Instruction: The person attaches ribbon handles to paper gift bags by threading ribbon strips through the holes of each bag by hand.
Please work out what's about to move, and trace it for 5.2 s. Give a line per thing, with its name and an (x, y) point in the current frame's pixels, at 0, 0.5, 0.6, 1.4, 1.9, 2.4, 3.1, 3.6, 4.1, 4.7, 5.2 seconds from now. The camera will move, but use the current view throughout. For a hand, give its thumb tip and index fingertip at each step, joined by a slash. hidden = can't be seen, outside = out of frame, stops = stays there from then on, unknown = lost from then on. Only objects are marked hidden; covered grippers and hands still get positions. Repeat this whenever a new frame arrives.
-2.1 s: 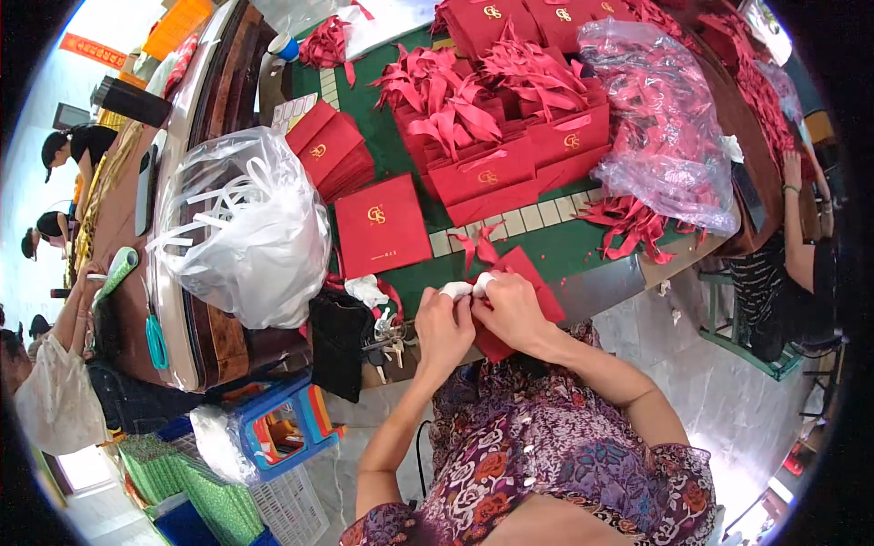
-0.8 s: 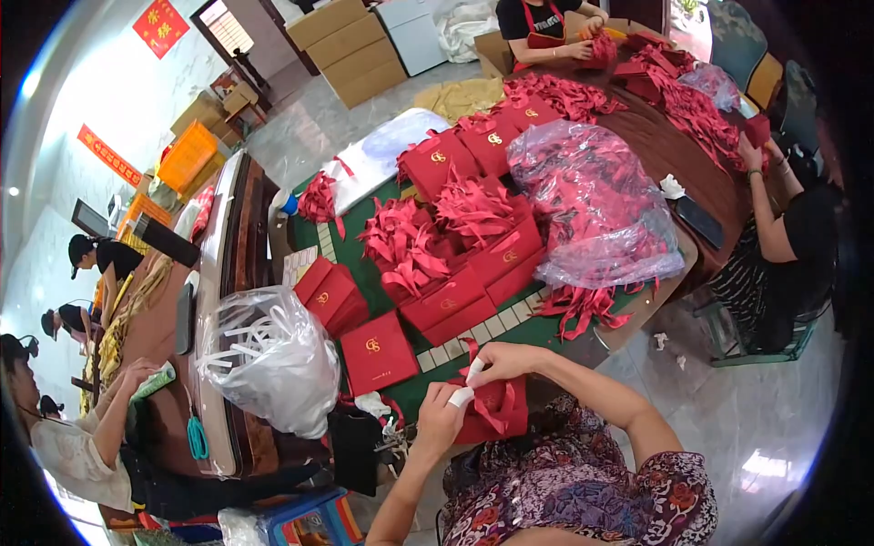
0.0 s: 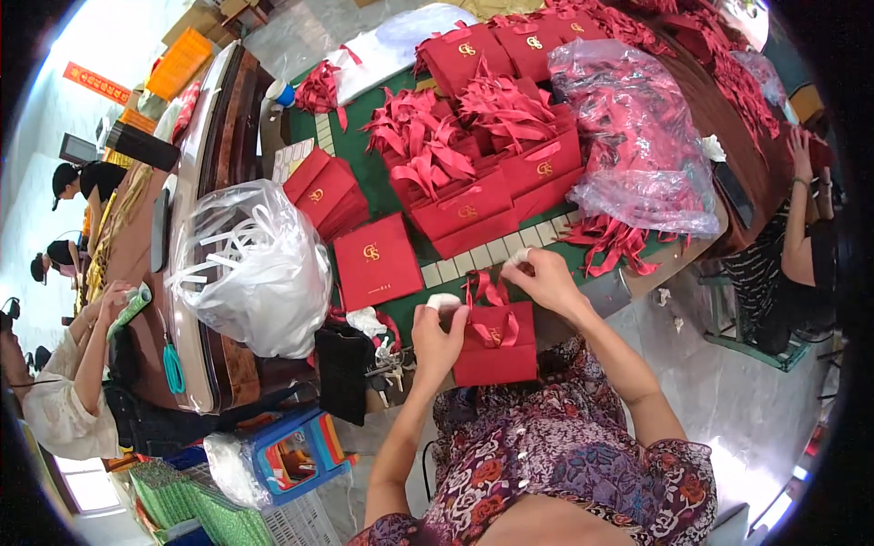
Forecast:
red paper gift bag: (494, 344) (495, 348) (496, 348) (506, 348) (507, 329) (513, 350) (445, 258) (470, 236) (458, 225) stops
red ribbon strip: (494, 325) (493, 327) (493, 329) (505, 328) (513, 309) (519, 275) hidden hidden hidden hidden hidden
left hand: (464, 308)/(457, 304) (465, 300)/(452, 294) (464, 305)/(451, 298) (489, 305)/(478, 296) (478, 314)/(464, 289) (492, 354)/(477, 312) (441, 270)/(402, 244) (474, 266)/(417, 245) (467, 263)/(443, 233) (461, 285)/(434, 258) (404, 319)/(396, 286)
right hand: (505, 271)/(508, 270) (495, 285)/(502, 277) (502, 279)/(514, 274) (494, 296)/(489, 288) (510, 274)/(505, 272) (516, 233)/(513, 231) (490, 249)/(495, 216) (500, 237)/(512, 218) (489, 237)/(505, 215) (506, 237)/(505, 229) (466, 285)/(462, 273)

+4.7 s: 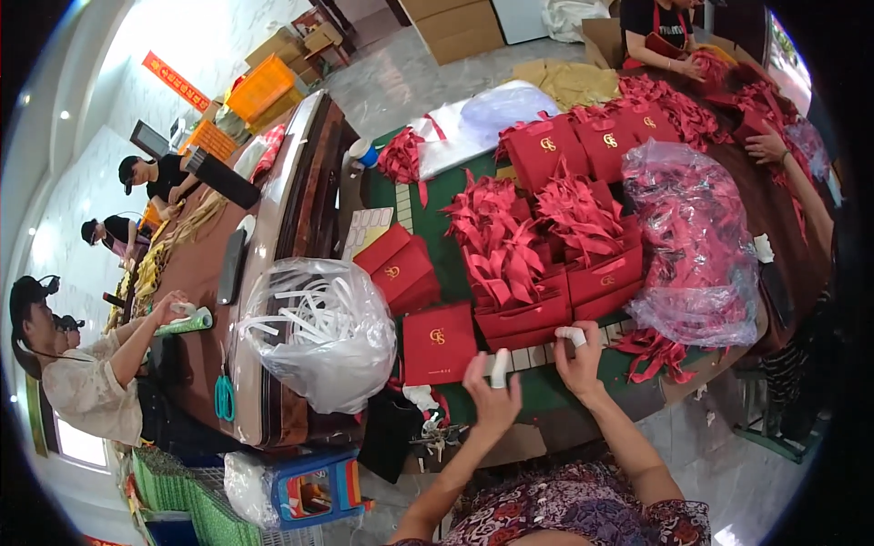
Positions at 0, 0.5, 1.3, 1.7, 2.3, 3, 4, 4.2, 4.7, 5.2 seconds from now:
red paper gift bag: (438, 344) (442, 357) (525, 405) (533, 411) (533, 416) (544, 423) (551, 432) (547, 430) (543, 430) (527, 429)
red ribbon strip: hidden hidden hidden hidden (613, 370) (601, 377) (605, 372) (565, 410) (562, 408) (558, 392)
left hand: (512, 376)/(492, 351) (454, 398)/(452, 369) (526, 447)/(540, 430) (529, 456)/(543, 441) (538, 405)/(529, 376) (539, 411)/(543, 391) (553, 411)/(546, 400) (553, 416)/(551, 408) (548, 413)/(546, 404) (519, 400)/(511, 392)
right hand: (560, 339)/(560, 332) (517, 380)/(515, 369) (594, 395)/(594, 385) (609, 355)/(612, 342) (554, 413)/(558, 405) (553, 403)/(562, 397) (560, 394)/(563, 390) (558, 401)/(561, 395) (547, 381)/(550, 380) (571, 406)/(568, 411)

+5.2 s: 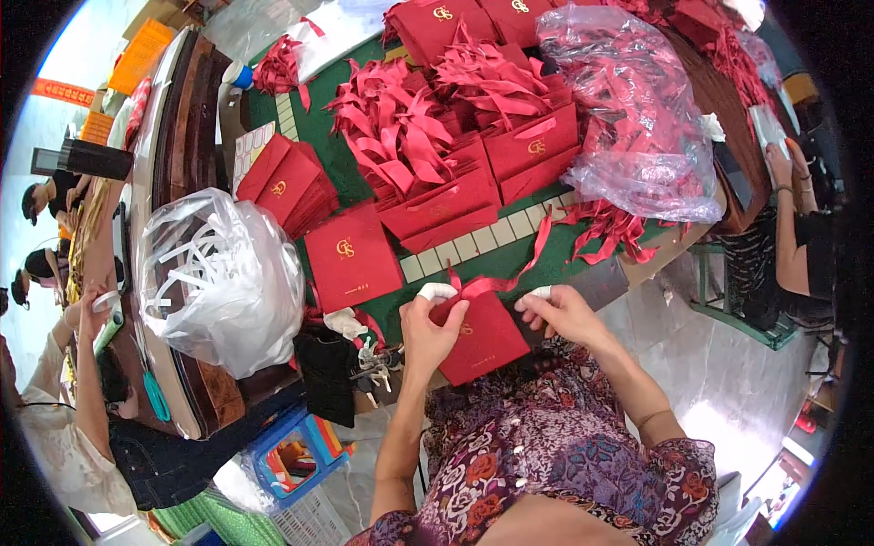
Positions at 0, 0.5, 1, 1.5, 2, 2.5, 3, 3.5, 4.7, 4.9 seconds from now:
red paper gift bag: (477, 334) (488, 337) (480, 338) (479, 337) (480, 337) (480, 340) (483, 347) (487, 334) (507, 344) (506, 341)
red ribbon strip: (503, 284) (522, 267) (488, 298) (481, 283) (482, 280) (479, 285) (474, 286) (480, 284) (504, 344) (506, 341)
left hand: (460, 301)/(448, 294) (483, 307)/(475, 290) (471, 318)/(470, 301) (477, 339)/(470, 329) (446, 321)/(441, 301) (445, 322)/(443, 313) (447, 321)/(450, 317) (455, 330)/(453, 319) (477, 333)/(469, 324) (479, 335)/(477, 328)
right hand: (523, 299)/(519, 305) (525, 249)/(512, 246) (486, 354)/(491, 345) (478, 325)/(473, 316) (479, 319)/(481, 310) (473, 324)/(474, 316) (475, 331)/(478, 322) (472, 328)/(476, 321) (479, 315)/(489, 307) (480, 318)/(489, 308)

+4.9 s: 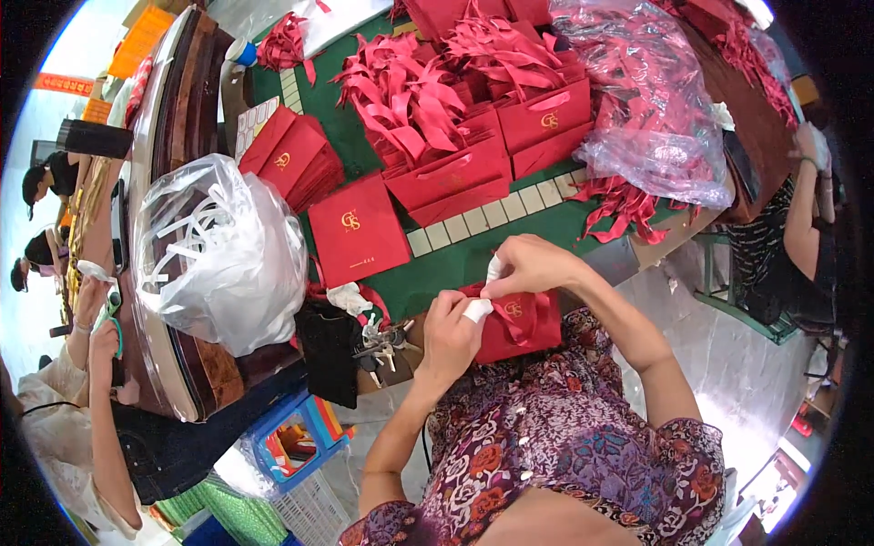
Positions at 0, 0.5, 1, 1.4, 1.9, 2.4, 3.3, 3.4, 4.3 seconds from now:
red paper gift bag: (515, 319) (509, 317) (508, 315) (510, 314) (511, 314) (516, 312) (482, 300) (459, 295) (503, 303)
red ribbon strip: (515, 319) (512, 315) (499, 300) (501, 300) (504, 303) (509, 301) (498, 223) (480, 221) (470, 245)
left hand: (487, 313)/(485, 305) (483, 303)/(479, 294) (469, 279)/(458, 270) (471, 257)/(454, 245) (488, 257)/(475, 248) (494, 266)/(481, 249) (464, 327)/(441, 296) (450, 323)/(425, 297) (511, 310)/(508, 278)
right hand: (489, 295)/(497, 285) (482, 290)/(485, 284) (493, 232)/(502, 229) (493, 241)/(501, 235) (493, 250)/(491, 245) (494, 254)/(495, 255) (528, 189)/(531, 173) (520, 216)/(523, 193) (594, 233)/(589, 222)

